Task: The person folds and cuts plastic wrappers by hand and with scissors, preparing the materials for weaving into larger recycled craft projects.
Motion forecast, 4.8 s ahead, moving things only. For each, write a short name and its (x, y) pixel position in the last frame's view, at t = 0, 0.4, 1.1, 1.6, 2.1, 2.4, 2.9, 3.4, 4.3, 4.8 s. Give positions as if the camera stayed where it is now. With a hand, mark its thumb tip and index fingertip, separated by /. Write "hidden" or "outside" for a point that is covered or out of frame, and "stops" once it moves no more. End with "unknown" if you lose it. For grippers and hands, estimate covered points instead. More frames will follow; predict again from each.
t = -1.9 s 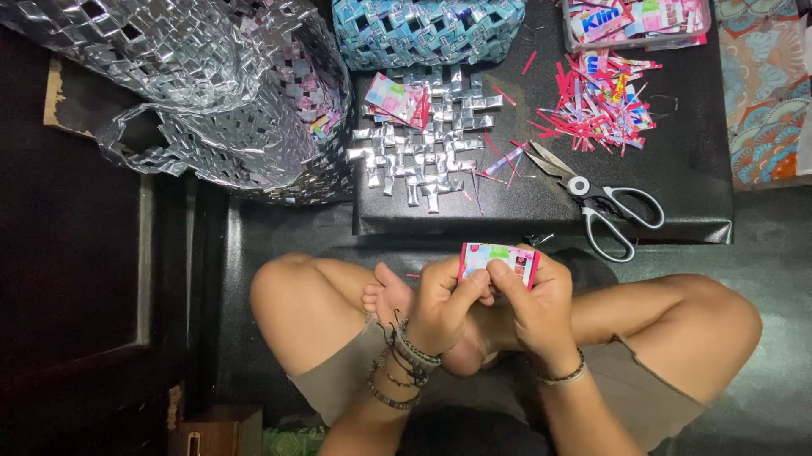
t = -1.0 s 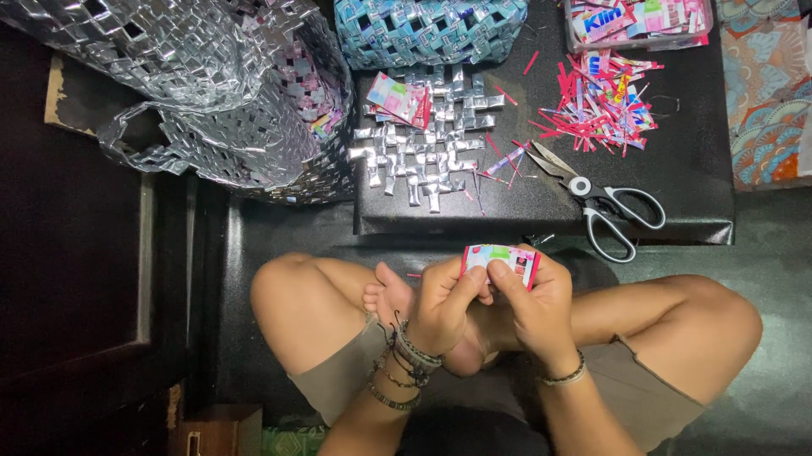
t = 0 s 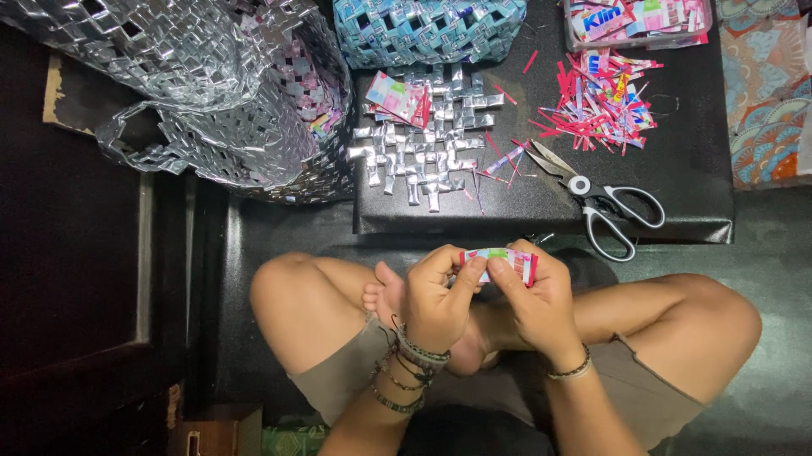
pink wrapper piece with green and blue panels: (499, 265) (496, 265) (504, 257) (484, 244) (524, 247) (499, 250) stops
pink wrapper piece with Klin logo: hidden hidden hidden hidden (486, 241) (476, 255) hidden hidden hidden hidden
left hand: (484, 258)/(484, 280) (475, 251)/(474, 287) (475, 254)/(483, 266) (475, 260)/(480, 269) (462, 259)/(468, 268) (477, 264)/(480, 273) (473, 261)/(481, 267) (479, 263)/(485, 267) (477, 267)/(484, 270) (475, 267)/(478, 272)
right hand: (495, 262)/(499, 282) (490, 265)/(495, 283) (499, 256)/(503, 257) (482, 264)/(492, 245) (528, 251)/(541, 261) (500, 257)/(501, 259) (498, 261)/(491, 253) (501, 265)/(490, 251) (495, 274)/(489, 253) (494, 274)/(488, 257)

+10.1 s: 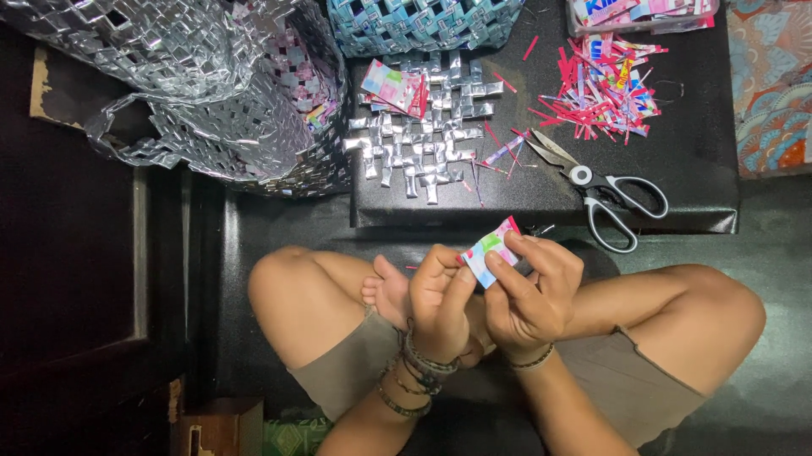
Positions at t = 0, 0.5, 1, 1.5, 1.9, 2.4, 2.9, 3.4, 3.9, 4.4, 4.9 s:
pink wrapper piece with green and blue panels: (492, 251) (497, 250) (509, 249) (505, 250) (496, 259) (492, 260) (491, 258) (491, 259) (493, 268) (482, 257) (467, 246)
left hand: (472, 264)/(471, 272) (468, 260)/(471, 265) (505, 276)/(490, 256) (490, 259)/(485, 276) (479, 260)/(482, 282) (464, 254)/(479, 286) (466, 259)/(481, 290) (474, 262)/(484, 291) (486, 275)/(487, 279) (479, 265)/(479, 252) (463, 249)/(459, 250)
right hand: (490, 270)/(485, 255) (502, 292)/(519, 245) (529, 237)/(520, 263) (522, 243)/(513, 265) (500, 255)/(494, 273) (534, 246)/(510, 284) (530, 249)/(514, 274) (530, 247)/(517, 271) (534, 249)/(523, 272) (585, 219)/(588, 205) (599, 230)/(618, 180)

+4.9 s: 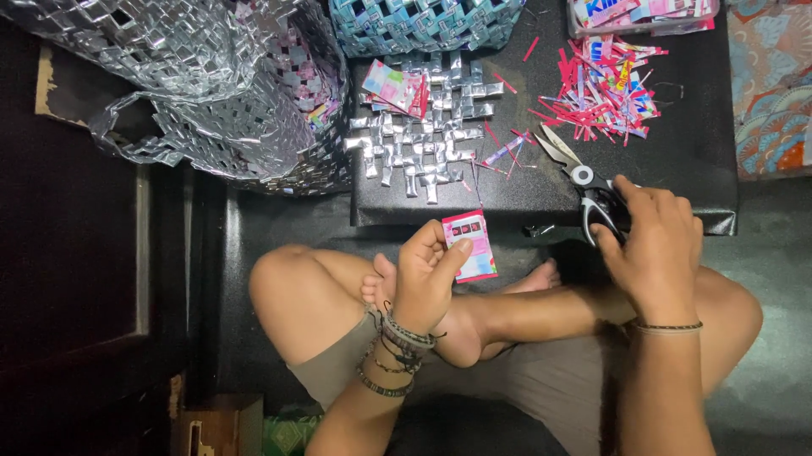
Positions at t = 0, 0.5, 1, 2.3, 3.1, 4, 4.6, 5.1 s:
scissors with grey and black handles: (591, 186) (559, 227) (507, 282) (501, 278) (501, 277) (506, 273) (527, 249) (555, 212)
pink wrapper piece with green and blue panels: (469, 246) (449, 229) (434, 221) (438, 227) (444, 231) (457, 235) (485, 215) (499, 175)
left hand: (466, 248)/(462, 249) (446, 231)/(445, 231) (429, 225)/(428, 229) (436, 222)/(436, 243) (442, 227)/(444, 240) (457, 231)/(457, 244) (490, 209)/(483, 227) (496, 171)/(488, 190)
right hand: (602, 231)/(621, 181) (571, 280)/(573, 227) (517, 335)/(510, 278) (503, 320)/(502, 273) (504, 319)/(502, 270) (508, 311)/(507, 269) (524, 283)/(525, 247) (547, 245)/(556, 218)

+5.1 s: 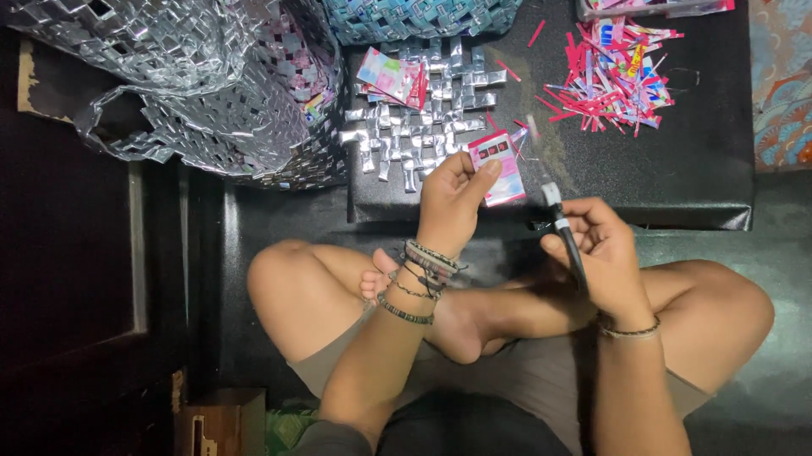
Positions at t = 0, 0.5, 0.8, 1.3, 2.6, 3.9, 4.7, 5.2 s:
scissors with grey and black handles: (556, 206) (568, 181) (556, 185) stops
pink wrapper piece with green and blue panels: (497, 168) (480, 176) (479, 187) (484, 217) (475, 239) (481, 233) (584, 155) (540, 94)
left hand: (493, 164)/(486, 184) (474, 175)/(476, 183) (466, 189)/(474, 196) (475, 209)/(483, 224) (482, 222)/(477, 235) (468, 227)/(471, 248) (440, 203)/(434, 199) (460, 204)/(454, 215)
right hand: (547, 239)/(557, 212) (585, 223)/(598, 189) (567, 220)/(575, 194) (484, 236)/(498, 263) (488, 236)/(496, 208) (481, 245)/(486, 242) (601, 152)/(604, 130) (546, 198)/(560, 150)

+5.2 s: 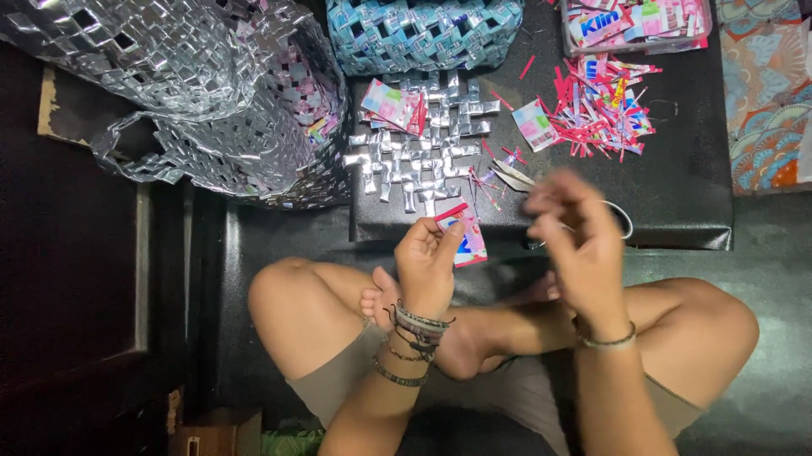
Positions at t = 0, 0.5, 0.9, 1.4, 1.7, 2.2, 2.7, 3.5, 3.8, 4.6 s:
scissors with grey and black handles: (539, 193) (539, 193) (539, 193) (539, 193) (539, 193) (539, 193) (539, 193) (550, 210) (535, 250) (529, 279)
pink wrapper piece with Klin logo: (462, 236) (480, 245) (479, 255) (472, 259) (482, 248) (491, 241) (454, 245) (462, 254) (461, 256) (465, 262)
left hand: (460, 222)/(455, 232) (483, 236)/(485, 241) (483, 236)/(465, 272) (485, 244)/(454, 269) (480, 249)/(451, 244) (491, 257)/(483, 255) (464, 237)/(473, 255) (476, 256)/(479, 253) (476, 261)/(478, 259) (478, 270)/(472, 275)
right hand: (542, 217)/(555, 172) (492, 254)/(502, 285) (480, 263)/(482, 254) (477, 273)/(486, 280) (484, 260)/(483, 278) (498, 255)/(487, 272) (525, 257)/(518, 248) (572, 244)/(580, 195) (560, 294)/(550, 245) (550, 328)/(541, 277)

